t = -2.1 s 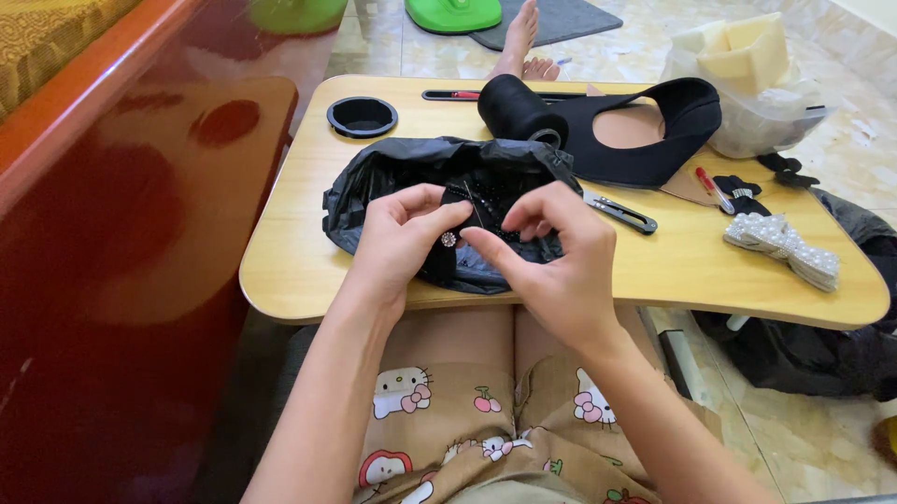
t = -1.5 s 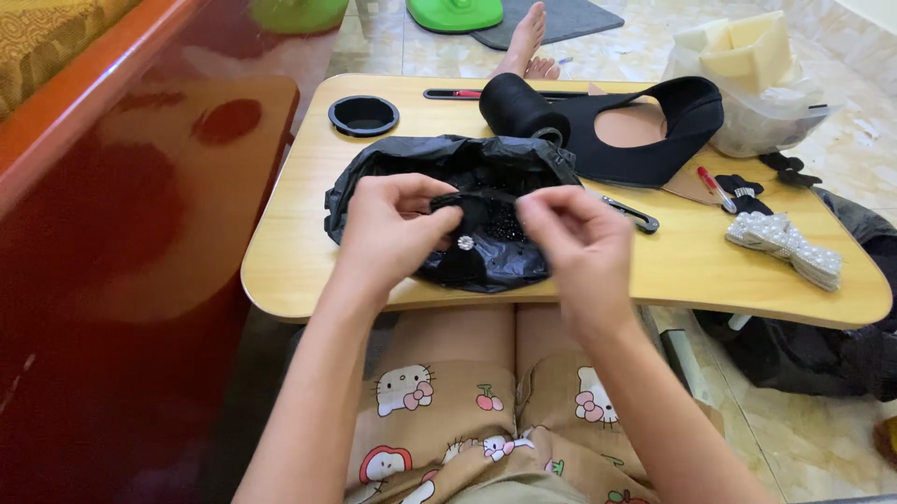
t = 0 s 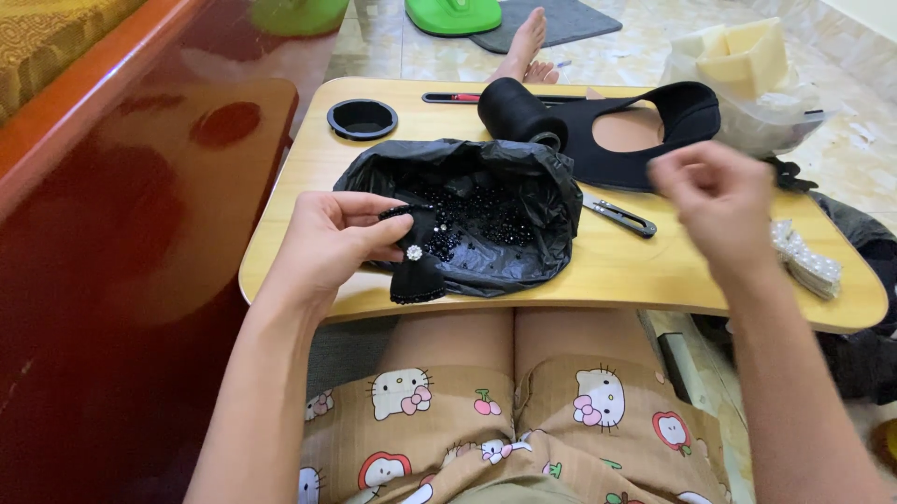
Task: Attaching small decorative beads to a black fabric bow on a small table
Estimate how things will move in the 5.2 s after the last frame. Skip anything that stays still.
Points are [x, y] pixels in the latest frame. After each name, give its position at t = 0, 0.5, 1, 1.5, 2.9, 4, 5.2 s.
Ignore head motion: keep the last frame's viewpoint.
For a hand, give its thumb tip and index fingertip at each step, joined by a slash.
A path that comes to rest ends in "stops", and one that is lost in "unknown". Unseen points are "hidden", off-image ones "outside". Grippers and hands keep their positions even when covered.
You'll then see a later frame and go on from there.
black fabric bow with rhinestone center and beaded edge: [413, 253] [453, 253] [466, 260] [477, 257] [498, 247] [509, 241] [512, 240]
threaded sewing needle: hidden [457, 213] [476, 179] [477, 209] hidden hidden hidden
left hand: [402, 225]/[406, 216] [442, 221]/[438, 205] [459, 229]/[453, 209] [459, 225]/[457, 209] [483, 223]/[477, 203] [496, 209]/[493, 197] [496, 207]/[490, 198]
right hand: [660, 165]/[656, 170] [462, 220]/[458, 231] [508, 169]/[481, 180] [485, 197]/[527, 251] [529, 173]/[538, 231] [501, 181]/[516, 238] [519, 180]/[510, 216]

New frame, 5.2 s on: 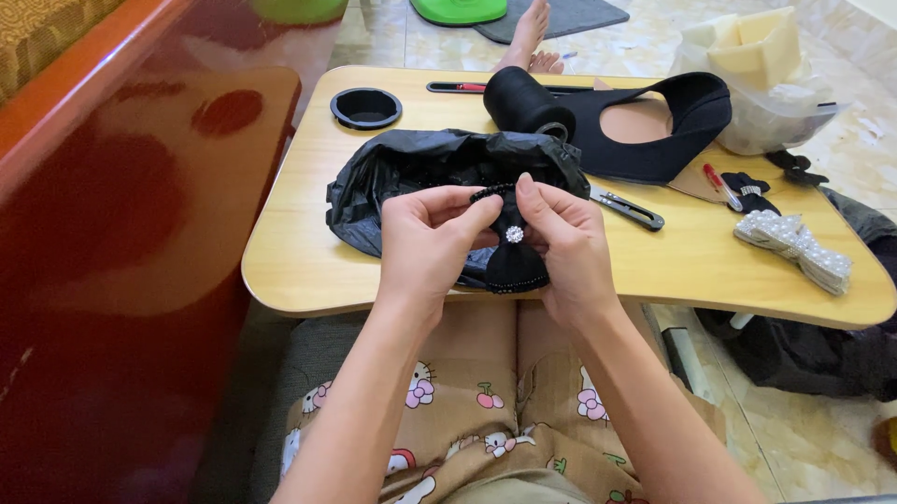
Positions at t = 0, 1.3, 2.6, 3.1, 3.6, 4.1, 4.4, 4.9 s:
black fabric bow with rhinestone center and beaded edge: [514, 235] [474, 251] [314, 219] stops
threaded sewing needle: hidden hidden [546, 142] [502, 188] [495, 220] stops
left hand: [499, 201]/[492, 193] [461, 214]/[469, 201] [551, 183]/[569, 203] [453, 223]/[467, 213] [456, 229]/[477, 227] stops
right hand: [522, 174]/[512, 210] [514, 180]/[527, 241] [570, 136]/[554, 131] [517, 199]/[514, 193] [514, 232]/[506, 223] stops

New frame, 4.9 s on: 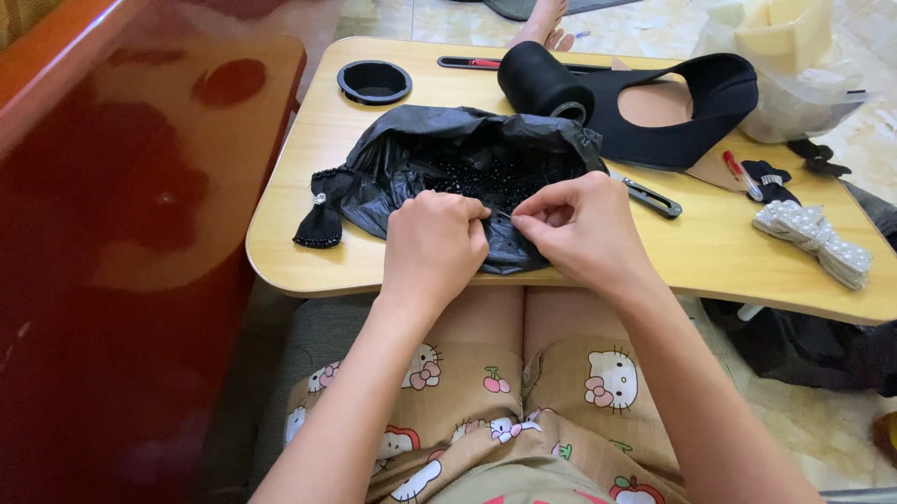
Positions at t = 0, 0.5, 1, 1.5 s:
right hand: [527, 227]/[518, 220] [530, 235]/[522, 229] [524, 230]/[501, 218] [516, 208]/[509, 205]

